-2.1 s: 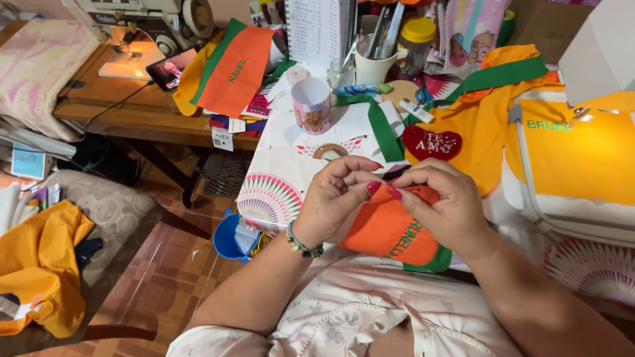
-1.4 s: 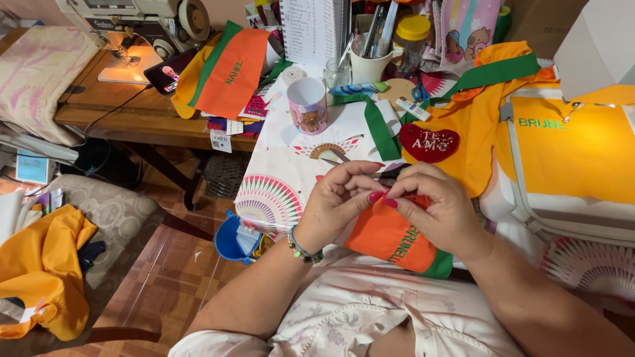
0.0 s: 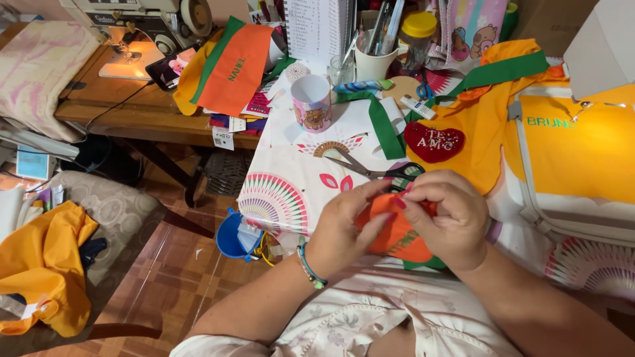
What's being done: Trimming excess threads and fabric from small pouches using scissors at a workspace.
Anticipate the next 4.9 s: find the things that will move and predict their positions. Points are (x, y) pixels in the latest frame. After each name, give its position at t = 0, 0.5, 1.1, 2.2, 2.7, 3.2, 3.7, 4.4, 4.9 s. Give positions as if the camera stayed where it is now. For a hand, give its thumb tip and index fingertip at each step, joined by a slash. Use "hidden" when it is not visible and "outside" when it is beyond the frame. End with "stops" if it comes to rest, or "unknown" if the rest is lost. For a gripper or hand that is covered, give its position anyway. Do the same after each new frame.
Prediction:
orange and green fabric pouch embroidered BRUNELLA G.: (399, 232) (377, 231) (383, 234) (377, 228) (376, 227) (378, 225) (377, 226) (374, 229) (374, 232)
left hand: (390, 216)/(388, 181) (367, 202)/(364, 164) (371, 197)/(386, 193) (361, 178)/(370, 185) (362, 179)/(371, 185) (361, 178)/(371, 184) (361, 178)/(372, 183) (363, 179)/(369, 185) (363, 179)/(374, 181)
right hand: (400, 195)/(407, 194) (400, 188)/(407, 189) (386, 195)/(393, 193) (415, 127)/(418, 126) (417, 131)/(419, 126) (393, 157)/(393, 155) (384, 169)/(386, 167) (372, 183)/(372, 181) (369, 180)/(371, 180)

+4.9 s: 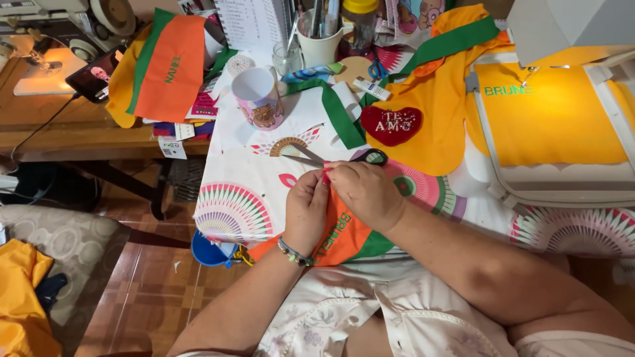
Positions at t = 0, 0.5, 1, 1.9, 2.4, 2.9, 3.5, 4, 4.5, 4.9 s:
orange and green fabric pouch embroidered BRUNELLA G.: (342, 230) (351, 223) (351, 222) (347, 220) (346, 219) (350, 221) (348, 218) (344, 215) (341, 219) (343, 220)
left hand: (323, 175)/(336, 176) (331, 178)/(337, 182) (330, 181)/(337, 179) (324, 176)/(334, 175) (323, 177)/(333, 176) (332, 175)/(331, 177) (331, 166)/(331, 174) (328, 162)/(333, 163) (326, 167)/(334, 164) (336, 184)/(327, 164)
right hand: (330, 176)/(332, 175) (341, 168)/(340, 161) (339, 166)/(344, 155) (336, 168)/(337, 151) (335, 172)/(332, 160) (338, 170)/(335, 157) (341, 168)/(336, 154) (345, 170)/(337, 152) (340, 169)/(333, 154) (338, 174)/(333, 159)

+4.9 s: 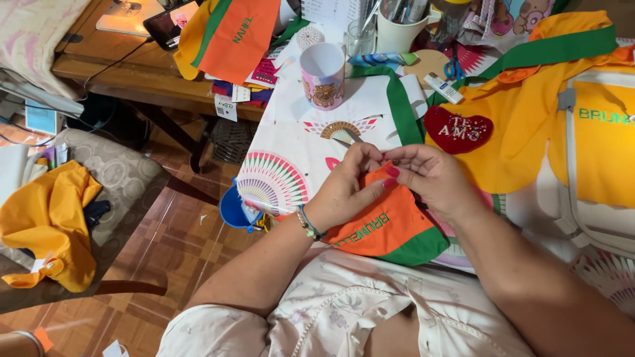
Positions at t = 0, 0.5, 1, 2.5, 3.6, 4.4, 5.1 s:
orange and green fabric pouch embroidered BRUNELLA G.: (383, 220) (383, 208) (377, 209) (370, 213) (366, 224) (364, 225) (370, 228)
left hand: (385, 181)/(380, 159) (354, 188)/(335, 160) (347, 187)/(342, 170) (341, 183)/(344, 182) (350, 185)/(354, 186) (351, 183)/(353, 185) (355, 189)/(363, 188)
right hand: (389, 172)/(387, 155) (412, 154)/(416, 146) (413, 156)/(418, 150) (432, 121)/(433, 115) (369, 169)/(370, 171) (366, 183)/(370, 183) (375, 183)/(378, 181)

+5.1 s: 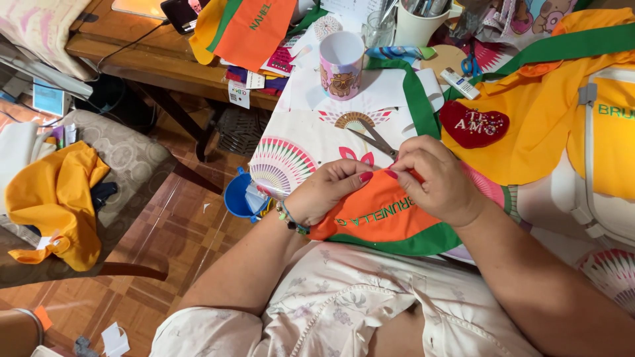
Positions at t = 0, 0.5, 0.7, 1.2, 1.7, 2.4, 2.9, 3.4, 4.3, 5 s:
orange and green fabric pouch embroidered BRUNELLA G.: (385, 214) (395, 217) (398, 214) (401, 203) (395, 202) (399, 196) (397, 197) (382, 206) (378, 208) (386, 213)
left hand: (372, 175)/(380, 175) (373, 178)/(388, 180) (374, 179)/(390, 178) (362, 172)/(363, 152) (357, 170)/(358, 164) (356, 168)/(357, 166) (355, 168)/(356, 167) (356, 170)/(359, 173) (356, 171)/(359, 179) (360, 179)/(368, 178)
right hand: (393, 169)/(396, 167) (394, 177)/(398, 174) (391, 179)/(394, 164) (406, 158)/(412, 155) (400, 157)/(404, 153) (466, 117)/(466, 112) (471, 104)/(466, 101) (372, 161)/(369, 160) (367, 173)/(366, 171) (383, 173)/(383, 172)

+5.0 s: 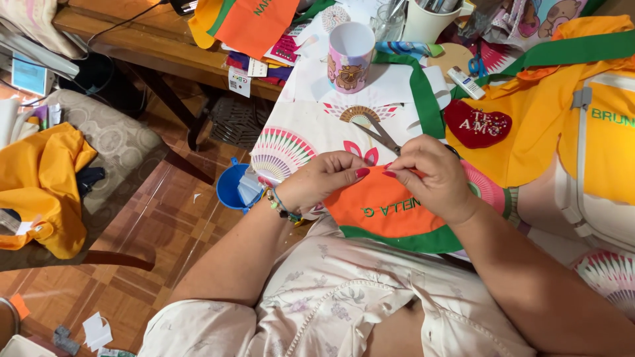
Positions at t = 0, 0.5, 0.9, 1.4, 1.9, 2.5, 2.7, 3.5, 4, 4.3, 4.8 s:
orange and green fabric pouch embroidered BRUNELLA G.: (392, 207) (396, 208) (398, 209) (403, 208) (402, 202) (402, 200) (403, 195) (409, 194) (409, 196) (398, 201) (401, 204)
left hand: (368, 172)/(374, 172) (367, 173)/(377, 170) (366, 174)/(380, 175) (368, 174)/(381, 170) (356, 166)/(357, 152) (350, 162)/(351, 159) (350, 161)/(351, 160) (345, 159)/(348, 159) (345, 158)/(348, 161) (352, 161)/(353, 162) (359, 166)/(358, 170)
right hand: (391, 167)/(392, 166) (393, 168)/(394, 164) (394, 169)/(396, 163) (390, 175)/(392, 160) (396, 165)/(398, 160) (396, 161)/(396, 154) (440, 130)/(435, 122) (472, 136)/(474, 127) (478, 121)/(479, 120) (377, 156)/(378, 155) (377, 162)/(381, 160)

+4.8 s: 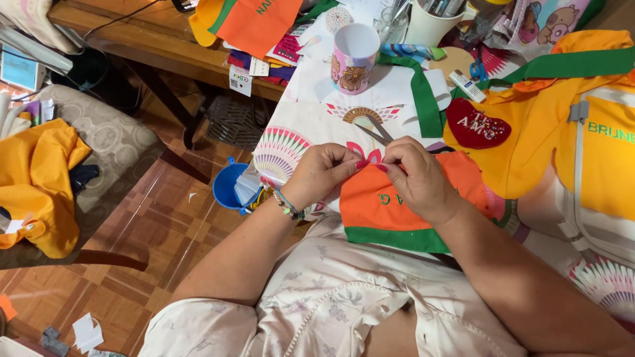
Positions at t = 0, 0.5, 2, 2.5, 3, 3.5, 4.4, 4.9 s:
orange and green fabric pouch embroidered BRUNELLA G.: (405, 205) (408, 205) (430, 201) (454, 173) (450, 172) (453, 171) (462, 171) (459, 173)
left hand: (363, 167)/(363, 171) (367, 168)/(367, 170) (402, 147)/(414, 122) (485, 102)/(495, 83) (461, 107)/(467, 108) (463, 117)/(464, 114) (467, 126)/(475, 103) (465, 115)/(474, 105)
right hand: (382, 163)/(386, 161) (390, 166)/(392, 167) (414, 153)/(420, 142) (488, 115)/(494, 103) (462, 126)/(470, 119) (463, 127)/(472, 120) (481, 121)/(486, 113) (478, 117)/(484, 110)

